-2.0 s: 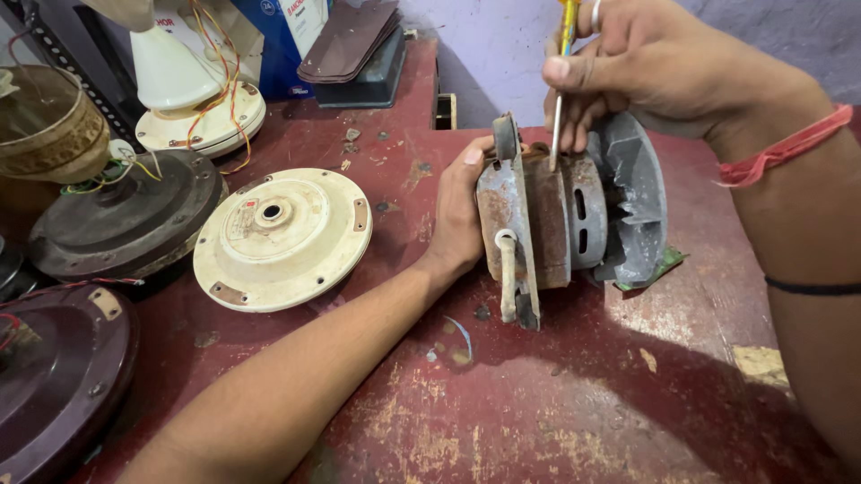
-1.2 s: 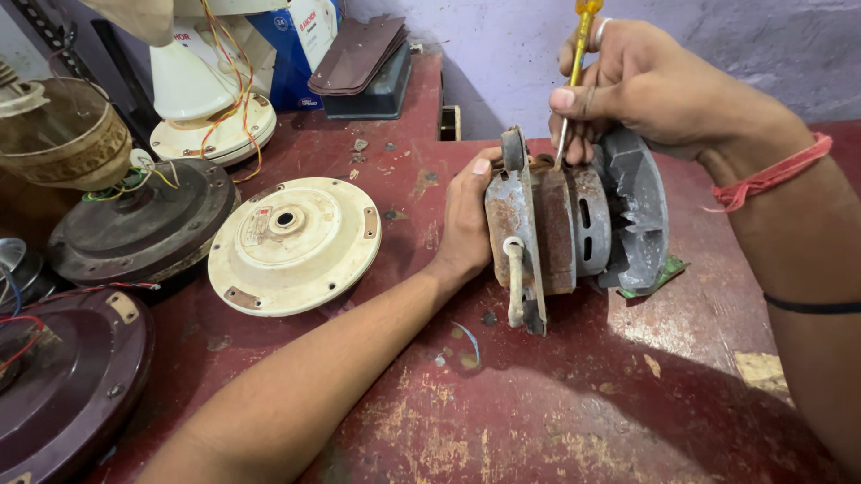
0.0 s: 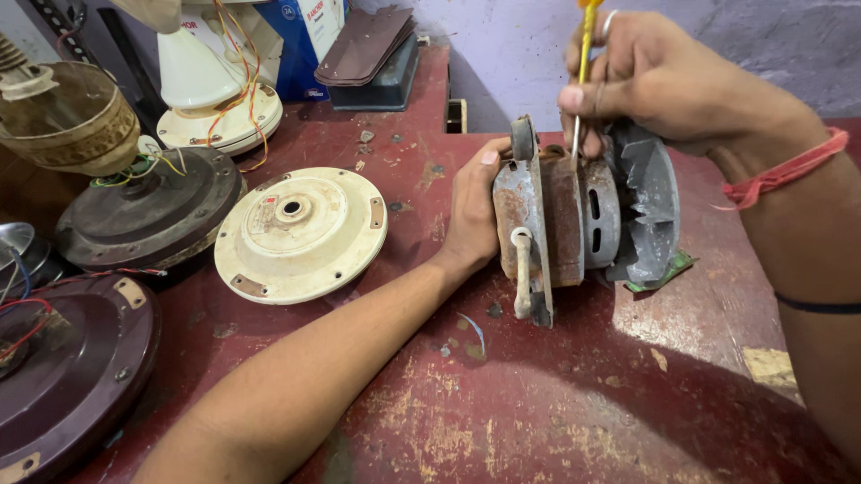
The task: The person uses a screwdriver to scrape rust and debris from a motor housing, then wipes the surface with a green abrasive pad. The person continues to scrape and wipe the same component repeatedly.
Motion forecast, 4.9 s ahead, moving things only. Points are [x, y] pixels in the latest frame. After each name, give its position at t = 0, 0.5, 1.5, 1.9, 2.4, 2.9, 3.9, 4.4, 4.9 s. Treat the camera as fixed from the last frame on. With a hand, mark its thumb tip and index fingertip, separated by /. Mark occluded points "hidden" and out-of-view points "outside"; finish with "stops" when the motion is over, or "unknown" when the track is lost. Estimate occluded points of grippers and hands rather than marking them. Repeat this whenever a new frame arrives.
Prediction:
yellow-handled screwdriver: [585, 51] [581, 51] [580, 56] [581, 60] [577, 61] [670, 66] [716, 90] [715, 95] [717, 98]
left hand: [489, 153]/[530, 149] [496, 164]/[518, 120] [499, 162]/[517, 117] [499, 163]/[516, 118] [504, 163]/[520, 120] [499, 159]/[522, 117] [501, 164]/[525, 120] [503, 158]/[529, 115] [500, 155]/[526, 112]
right hand: [554, 100]/[579, 114] [553, 102]/[568, 92] [557, 88]/[568, 77] [556, 83]/[569, 70] [558, 102]/[575, 125] [619, 128]/[614, 119] [623, 135]/[652, 126] [617, 136]/[644, 132] [619, 137]/[641, 129]

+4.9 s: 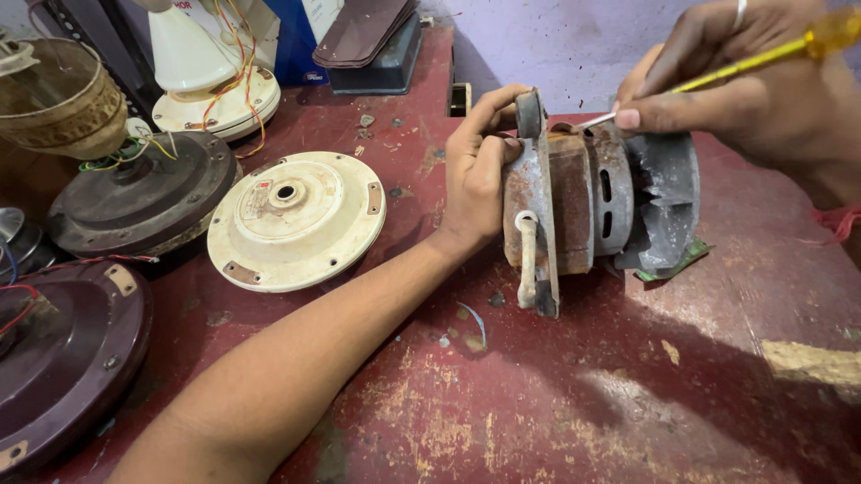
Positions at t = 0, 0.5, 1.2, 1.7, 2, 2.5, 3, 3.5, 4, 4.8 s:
yellow-handled screwdriver: [740, 67] [735, 76] [733, 80] [743, 79] [749, 76] [746, 76] [747, 83] [749, 77] [756, 77] [761, 73]
right hand: [629, 114]/[653, 105] [652, 106]/[660, 107] [631, 124]/[645, 118] [636, 112]/[657, 116] [636, 116]/[655, 116] [635, 122]/[647, 120] [637, 114]/[649, 114] [628, 126]/[645, 125] [629, 126]/[635, 114] [648, 124]/[651, 110]

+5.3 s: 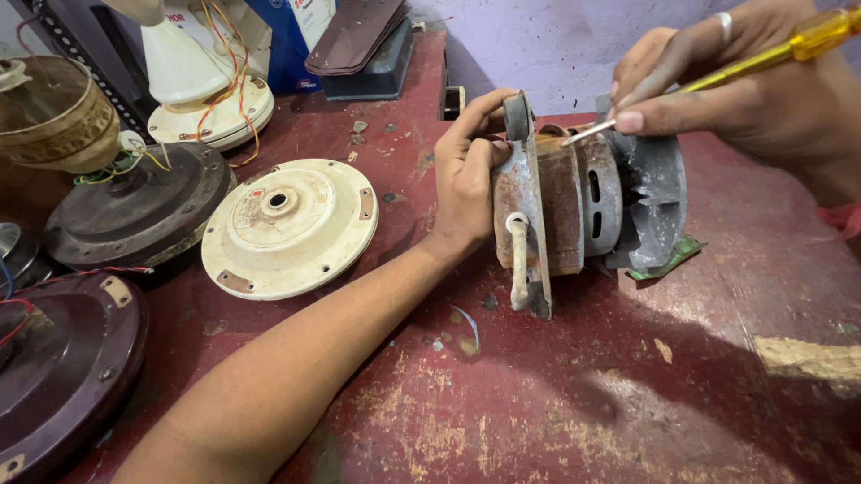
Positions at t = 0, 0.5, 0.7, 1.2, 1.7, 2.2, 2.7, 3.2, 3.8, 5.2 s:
yellow-handled screwdriver: [737, 70] [724, 81] [733, 78] [715, 92] [715, 97] [716, 100] [713, 97] [718, 95] [727, 89] [717, 97]
right hand: [628, 120]/[637, 110] [611, 131]/[620, 127] [608, 129]/[629, 126] [600, 132]/[617, 132] [591, 135]/[612, 134] [596, 138]/[617, 139] [597, 135]/[618, 139] [598, 135]/[614, 136] [610, 139]/[622, 138] [615, 152]/[616, 135]

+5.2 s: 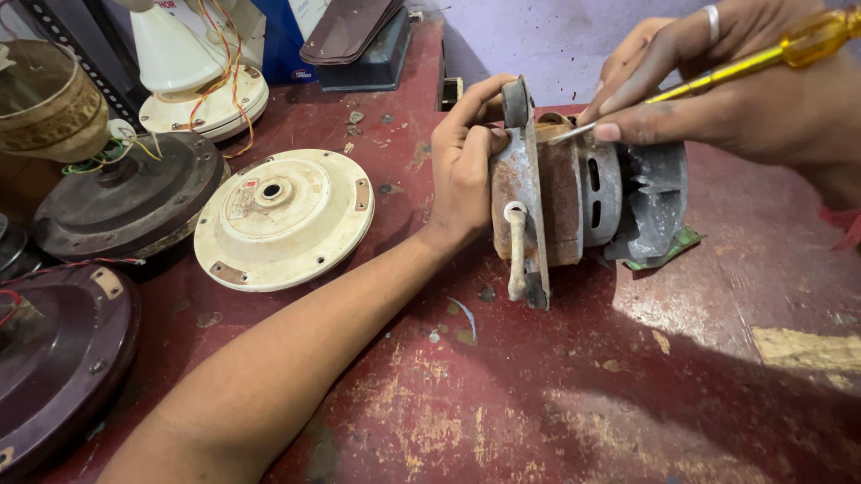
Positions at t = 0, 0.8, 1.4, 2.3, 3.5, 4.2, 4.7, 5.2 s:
yellow-handled screwdriver: [727, 73] [736, 72] [731, 77] [744, 66] [749, 71] [754, 64] [751, 62] [752, 35]
right hand: [618, 132]/[620, 114] [610, 135]/[619, 122] [603, 128]/[616, 122] [615, 126]/[631, 118] [609, 126]/[622, 115] [608, 113]/[626, 108] [619, 105]/[642, 103] [643, 47]/[629, 34]

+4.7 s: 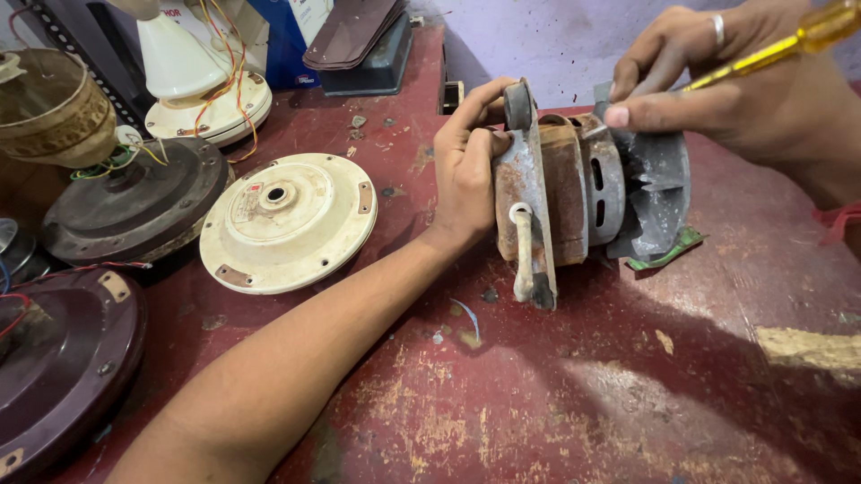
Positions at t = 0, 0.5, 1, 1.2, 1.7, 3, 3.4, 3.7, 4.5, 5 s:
yellow-handled screwdriver: [743, 65] [743, 39] [659, 49] [643, 47] [643, 46] [647, 56] [650, 60] [651, 59] [647, 69] [652, 73]
right hand: [615, 108]/[638, 106] [637, 52]/[624, 39] [617, 80]/[602, 102] [608, 78]/[602, 95] [607, 70]/[608, 87] [602, 83]/[602, 91] [603, 86]/[603, 90] [600, 78]/[604, 91] [599, 96]/[600, 106] [594, 106]/[599, 111]

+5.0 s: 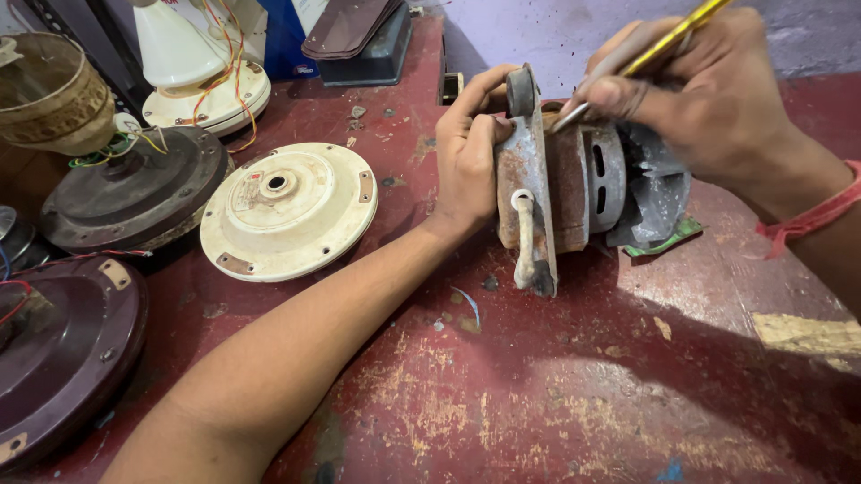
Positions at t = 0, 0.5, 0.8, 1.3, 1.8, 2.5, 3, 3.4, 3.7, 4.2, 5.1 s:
yellow-handled screwdriver: [651, 54] [652, 47] [638, 47] [620, 42] [655, 53] [710, 68] [722, 56] [720, 69] outside [733, 58] [736, 68]
right hand: [593, 89]/[597, 94] [583, 87]/[589, 92] [584, 81]/[589, 85] [585, 74]/[600, 86] [599, 99]/[609, 96] [586, 132]/[607, 114] [574, 128]/[591, 112] [587, 125]/[601, 111] [641, 36]/[656, 26] [620, 98]/[616, 82] [602, 124]/[603, 101]

